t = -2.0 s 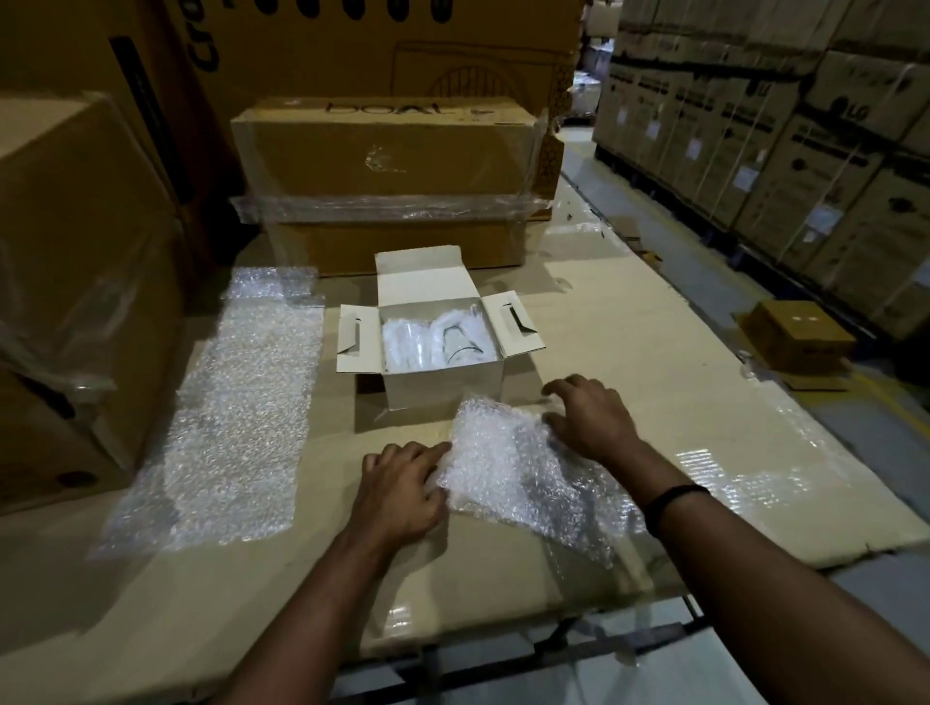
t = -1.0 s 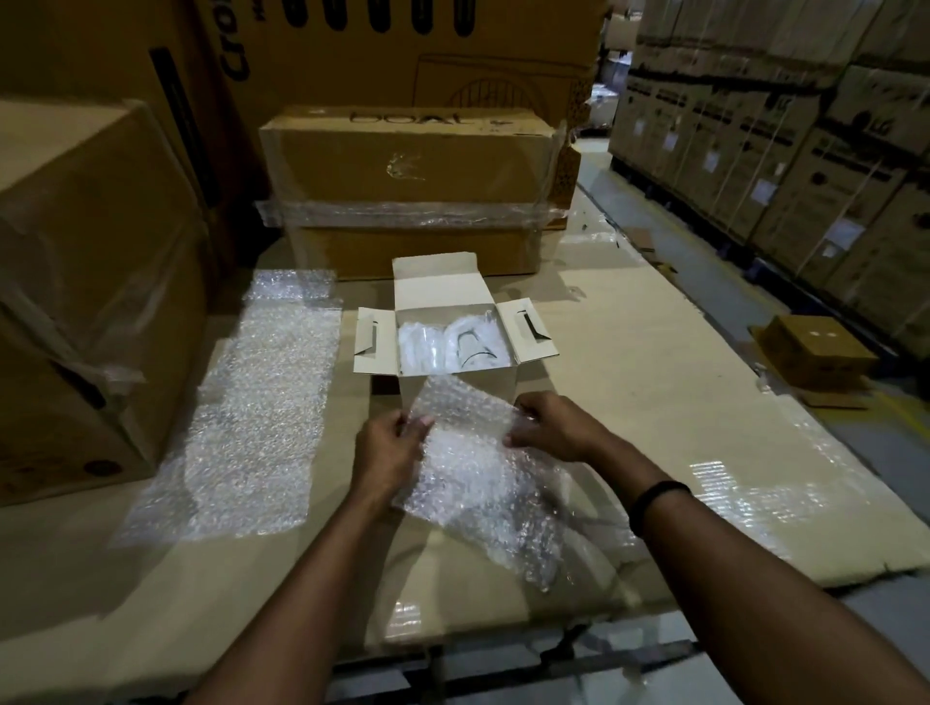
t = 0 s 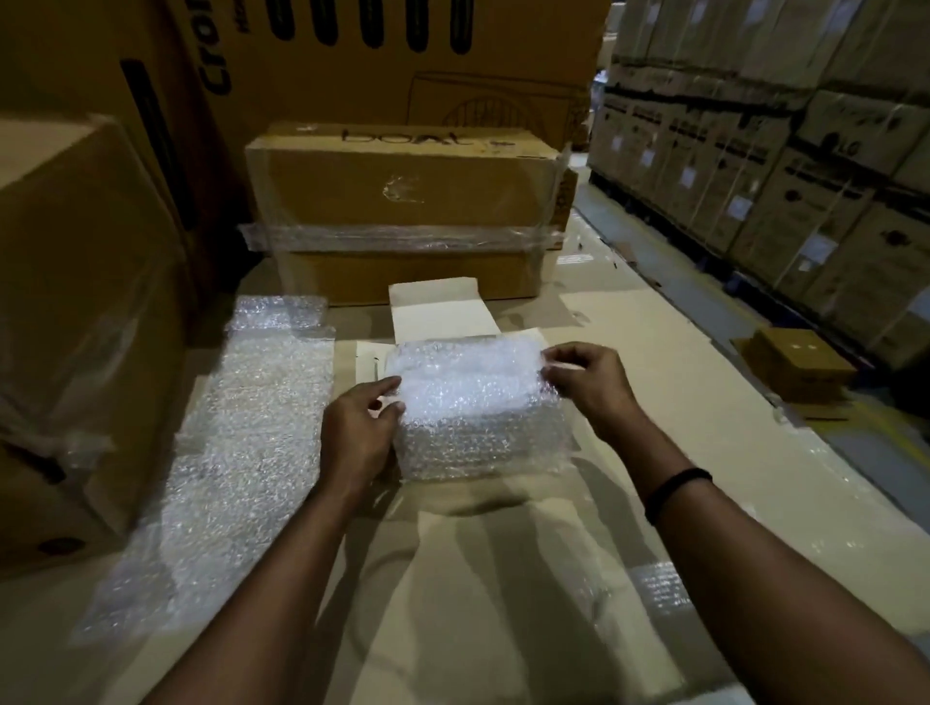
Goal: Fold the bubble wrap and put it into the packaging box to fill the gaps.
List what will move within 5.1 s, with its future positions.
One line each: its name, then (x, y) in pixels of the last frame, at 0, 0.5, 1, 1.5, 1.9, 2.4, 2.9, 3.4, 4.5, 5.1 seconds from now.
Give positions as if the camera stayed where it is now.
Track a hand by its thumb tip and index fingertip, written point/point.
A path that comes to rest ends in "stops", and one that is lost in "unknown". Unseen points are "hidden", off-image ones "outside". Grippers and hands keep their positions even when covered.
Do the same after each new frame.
folded bubble wrap sheet: (477, 404) (470, 371) (464, 373) (466, 381) (465, 373) (468, 371) stops
left hand: (398, 403)/(395, 375) (405, 364)/(401, 343) (417, 359)/(422, 342) (437, 359)/(444, 353) (417, 341)/(421, 331) (412, 355)/(408, 354) (409, 366)/(401, 367) (415, 374)/(413, 377) (450, 406)/(434, 404) (423, 409)/(408, 388)
right hand: (541, 377)/(542, 362) (508, 332)/(499, 312) (491, 344)/(474, 337) (485, 352)/(472, 349) (500, 333)/(479, 327) (505, 334)/(497, 336) (504, 335)/(500, 340) (509, 364)/(505, 367) (523, 380)/(518, 378) (529, 370)/(527, 375)

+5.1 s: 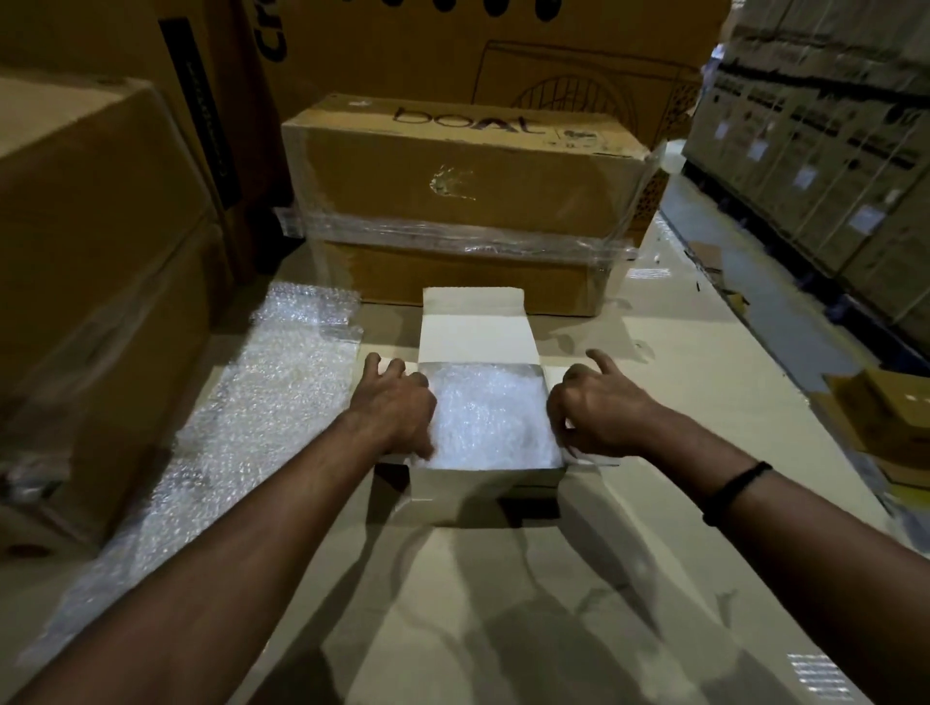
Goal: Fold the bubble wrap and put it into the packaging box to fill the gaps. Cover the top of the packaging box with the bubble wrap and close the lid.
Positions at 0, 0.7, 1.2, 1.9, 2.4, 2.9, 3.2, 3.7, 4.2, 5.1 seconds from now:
long bubble wrap sheet: (241, 448) (241, 448) (241, 448) (241, 448) (241, 448) (241, 448) (241, 448) (268, 465) (305, 492) (497, 555)
left hand: (434, 450)/(423, 420) (432, 451)/(422, 418) (455, 463)/(465, 378) (446, 438)/(446, 389) (447, 442)/(430, 416) (442, 451)/(428, 421) (331, 436)/(332, 420) (254, 525)/(255, 524) (258, 486)/(257, 456) (447, 612)/(431, 601)
right hand: (567, 426)/(563, 431) (548, 453)/(558, 435) (550, 462)/(543, 414) (519, 451)/(478, 409) (529, 441)/(499, 385) (537, 454)/(532, 413) (474, 457)/(459, 420) (322, 575)/(359, 542) (315, 606)/(318, 587) (655, 551)/(651, 534)

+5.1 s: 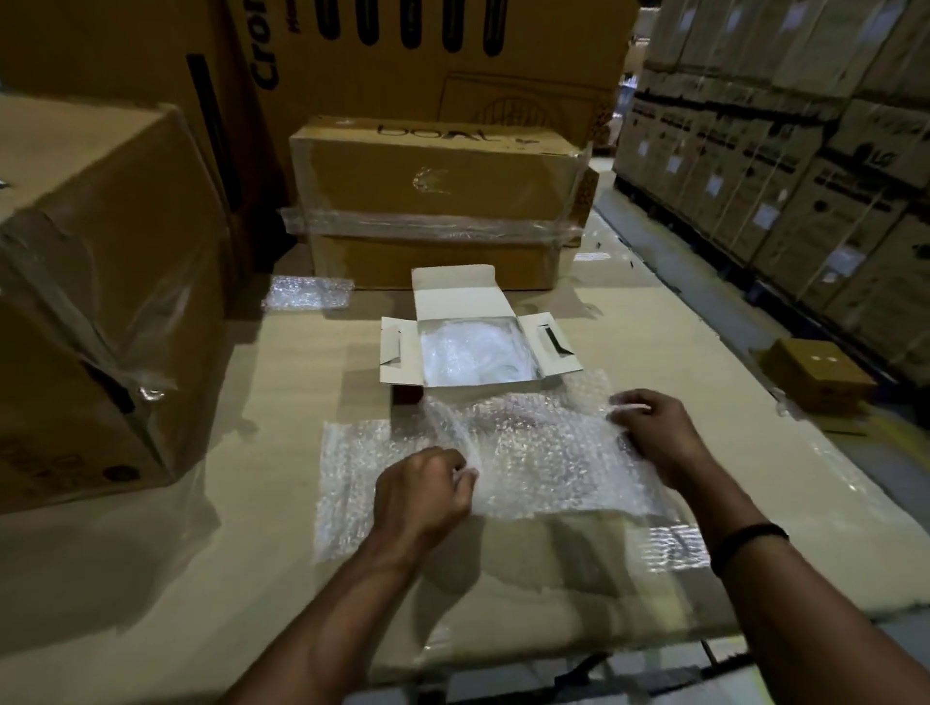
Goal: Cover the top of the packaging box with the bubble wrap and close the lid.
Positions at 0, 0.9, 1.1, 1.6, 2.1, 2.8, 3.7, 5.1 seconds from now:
long bubble wrap sheet: (497, 462) (504, 487) (447, 487) (406, 497) (402, 490) (443, 486) (463, 393) (479, 427)
left hand: (473, 466)/(458, 469) (418, 500)/(393, 461) (370, 516)/(354, 482) (287, 491)/(312, 523) (307, 508)/(284, 479) (423, 430)/(401, 387) (429, 330)/(414, 327) (443, 371)/(446, 362)
right hand: (613, 419)/(610, 410) (606, 406)/(592, 375) (490, 412)/(475, 372) (313, 451)/(330, 429) (446, 488)/(485, 475) (454, 442)/(454, 418) (505, 321)/(516, 320) (520, 366)/(509, 355)

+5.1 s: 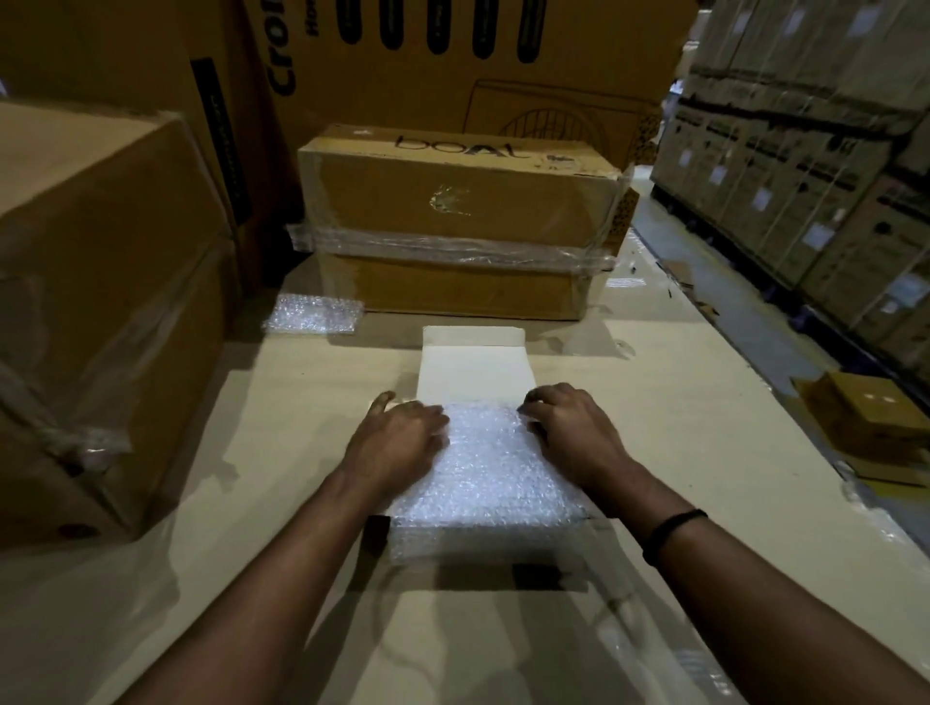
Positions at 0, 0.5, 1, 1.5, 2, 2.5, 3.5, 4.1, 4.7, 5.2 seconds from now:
left hand: (444, 430)/(449, 416) (454, 429)/(457, 415) (442, 407)/(440, 409) (450, 422)/(455, 421) (423, 436)/(419, 425) (416, 449)/(412, 441) (432, 490)/(427, 498) (443, 473)/(445, 476) (429, 507)/(456, 500) (458, 539)/(479, 520)
right hand: (535, 425)/(523, 411) (539, 423)/(530, 431) (547, 426)/(533, 427) (507, 433)/(482, 424) (533, 445)/(532, 440) (537, 463)/(548, 464) (551, 493)/(544, 504) (559, 478)/(535, 475) (576, 499)/(521, 504) (556, 510)/(510, 514)

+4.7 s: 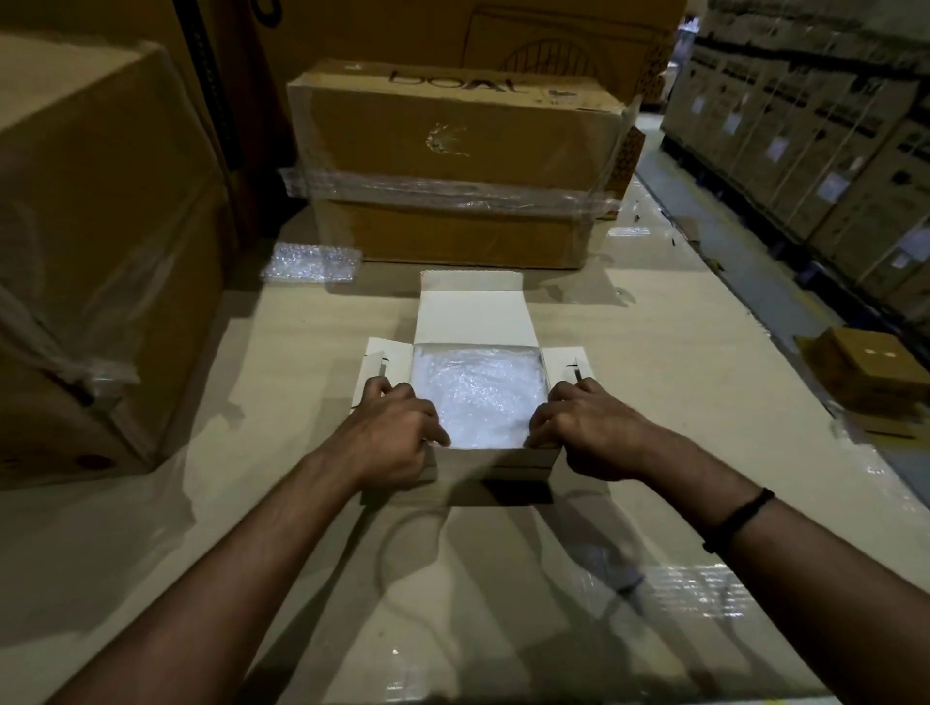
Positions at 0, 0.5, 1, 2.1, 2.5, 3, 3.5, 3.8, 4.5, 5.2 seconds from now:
left hand: (429, 438)/(455, 433) (456, 466)/(477, 451) (442, 466)/(425, 464) (468, 416)/(449, 421) (465, 431)/(436, 420) (437, 432)/(423, 416) (439, 439)/(460, 358) (442, 442)/(460, 360) (443, 438)/(456, 360) (436, 423)/(448, 344)
right hand: (570, 430)/(517, 436) (551, 440)/(506, 446) (570, 438)/(527, 441) (526, 421)/(536, 412) (530, 437)/(536, 407) (533, 443)/(555, 427) (534, 447)/(531, 396) (528, 443)/(494, 353) (505, 432)/(465, 399) (533, 423)/(516, 354)

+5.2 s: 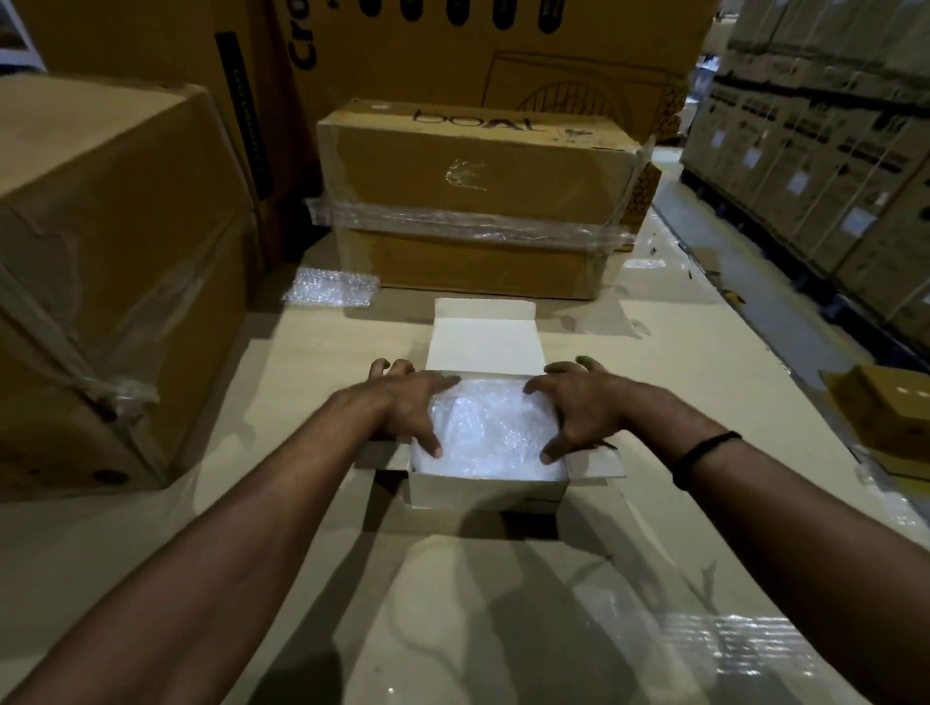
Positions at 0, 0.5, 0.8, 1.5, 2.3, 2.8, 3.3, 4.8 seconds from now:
left hand: (443, 451)/(459, 373) (438, 457)/(437, 412) (464, 455)/(437, 427) (447, 472)/(443, 407) (440, 466)/(432, 395) (440, 463)/(450, 384) (450, 465)/(461, 378) (406, 393)/(413, 378)
right hand: (541, 457)/(526, 384) (536, 462)/(518, 402) (498, 468)/(469, 443) (530, 478)/(504, 402) (546, 469)/(546, 417) (529, 466)/(503, 386) (503, 469)/(485, 395) (580, 424)/(586, 408)

